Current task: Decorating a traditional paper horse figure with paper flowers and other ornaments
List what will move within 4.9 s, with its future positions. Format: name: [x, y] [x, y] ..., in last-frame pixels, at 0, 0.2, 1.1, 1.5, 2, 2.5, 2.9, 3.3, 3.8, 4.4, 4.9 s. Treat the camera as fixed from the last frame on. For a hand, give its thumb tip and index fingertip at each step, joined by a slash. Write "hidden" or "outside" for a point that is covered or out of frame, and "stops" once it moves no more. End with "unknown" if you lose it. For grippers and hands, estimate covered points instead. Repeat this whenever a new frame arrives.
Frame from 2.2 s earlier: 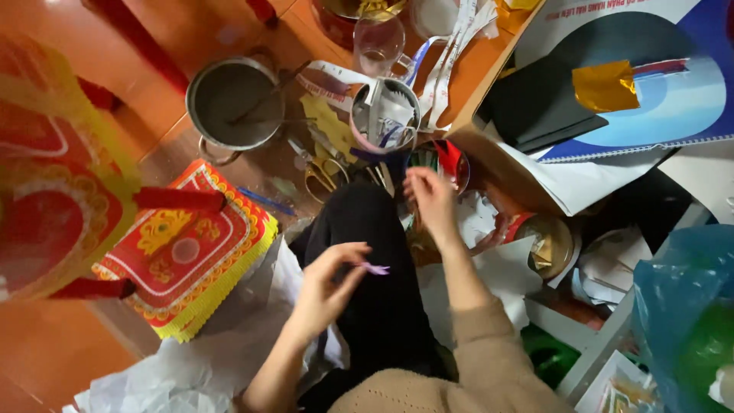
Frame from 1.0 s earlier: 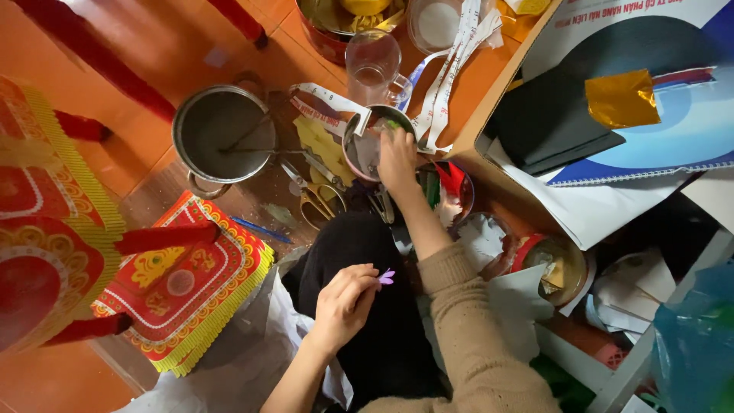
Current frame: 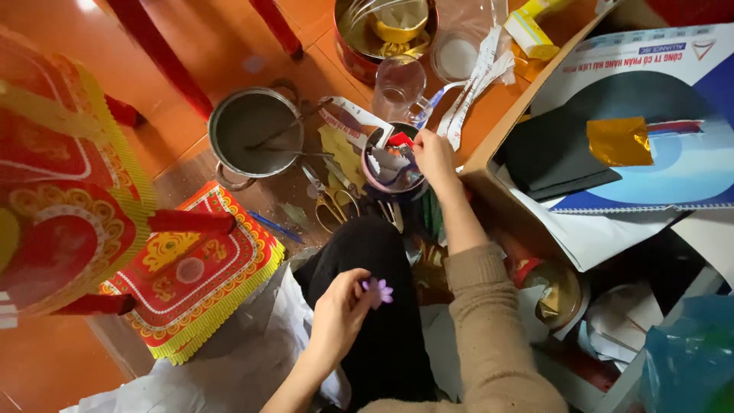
green paper flower: hidden hidden [424, 137] [406, 163] [274, 375] outside outside outside outside outside outside
green paper flower: hidden hidden hidden hidden hidden hidden hidden hidden hidden [219, 404] outside
left hand: [371, 295]/[369, 277] [373, 290]/[369, 287] [365, 283]/[371, 280] [348, 291]/[348, 267] [306, 400]/[284, 365] outside outside outside outside outside outside
right hand: [418, 145]/[417, 147] [418, 146]/[412, 144] [436, 146]/[436, 135] [432, 174]/[430, 158] [274, 392]/[277, 397] outside outside outside outside outside outside

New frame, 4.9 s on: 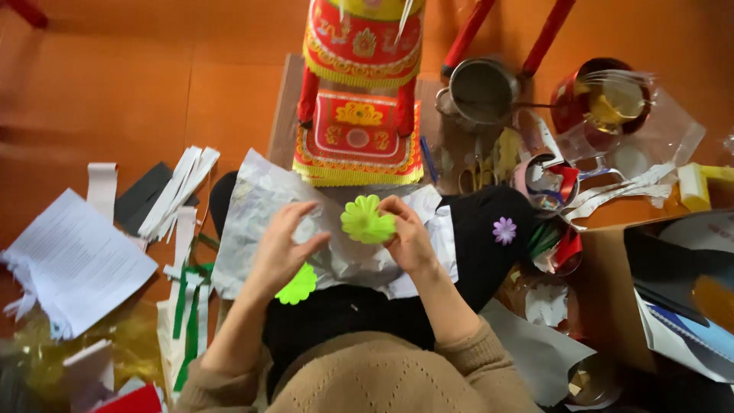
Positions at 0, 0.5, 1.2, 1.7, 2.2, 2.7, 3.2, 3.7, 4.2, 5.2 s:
small purple paper flower: [505, 231] [505, 231] [505, 231] [505, 231] [505, 231] [505, 231] [505, 231] [502, 230] [500, 229] [366, 155]
green paper flower: [367, 219] [384, 167] [358, 151] [350, 152] [347, 144] [348, 142] [350, 141] [351, 145] [356, 147] [357, 153]
thin glue stick: hidden hidden [480, 111] [449, 115] [456, 109] [376, 173] [372, 177] [482, 114] [477, 104] [477, 104]
left hand: [330, 238]/[317, 204] [370, 164]/[372, 165] [351, 156]/[356, 143] [341, 146]/[346, 142] [335, 141]/[341, 138] [336, 141]/[345, 139] [337, 140]/[346, 140] [341, 142]/[346, 143] [344, 141]/[352, 139] [349, 148]/[355, 152]
right hand: [381, 214]/[380, 211] [387, 176]/[386, 162] [476, 113]/[474, 107] [440, 141]/[450, 123] [449, 135]/[445, 129] [394, 195]/[384, 179] [396, 199]/[383, 183] [494, 133]/[494, 126] [500, 227]/[507, 202] [360, 151]/[365, 145]

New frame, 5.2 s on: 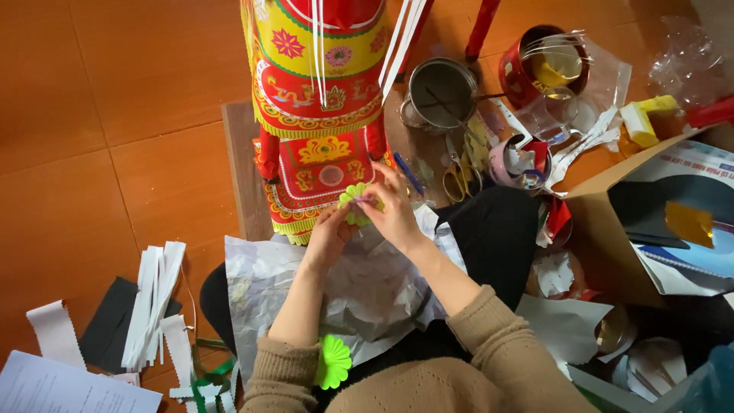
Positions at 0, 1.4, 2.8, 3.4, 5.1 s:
green paper flower: [357, 203] [353, 210] [326, 186] [323, 185] [452, 113]
thin glue stick: [443, 107] [443, 107] [422, 128] [357, 210] hidden
left hand: [347, 201]/[354, 202] [340, 196]/[340, 189] [311, 188]/[316, 182] [307, 190]/[316, 183] [451, 158]/[404, 96]
right hand: [360, 201]/[364, 195] [359, 208]/[353, 207] [439, 159]/[429, 155] [398, 234]/[383, 225] [468, 123]/[462, 121]

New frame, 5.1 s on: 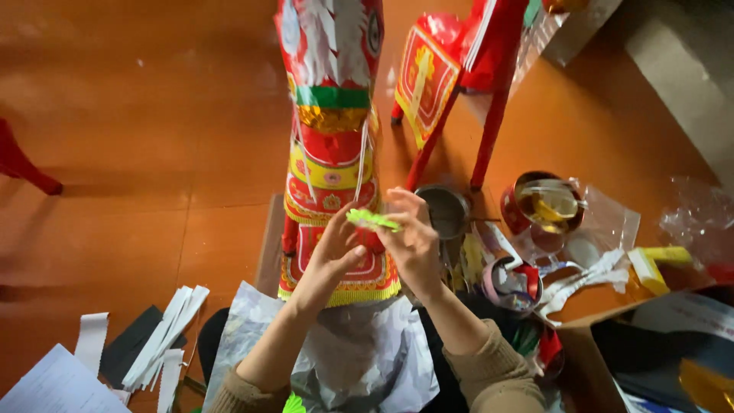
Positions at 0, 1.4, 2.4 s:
green paper flower: [373, 220] outside outside
left hand: [365, 246]/[355, 206] outside outside
right hand: [376, 227]/[375, 226] outside outside

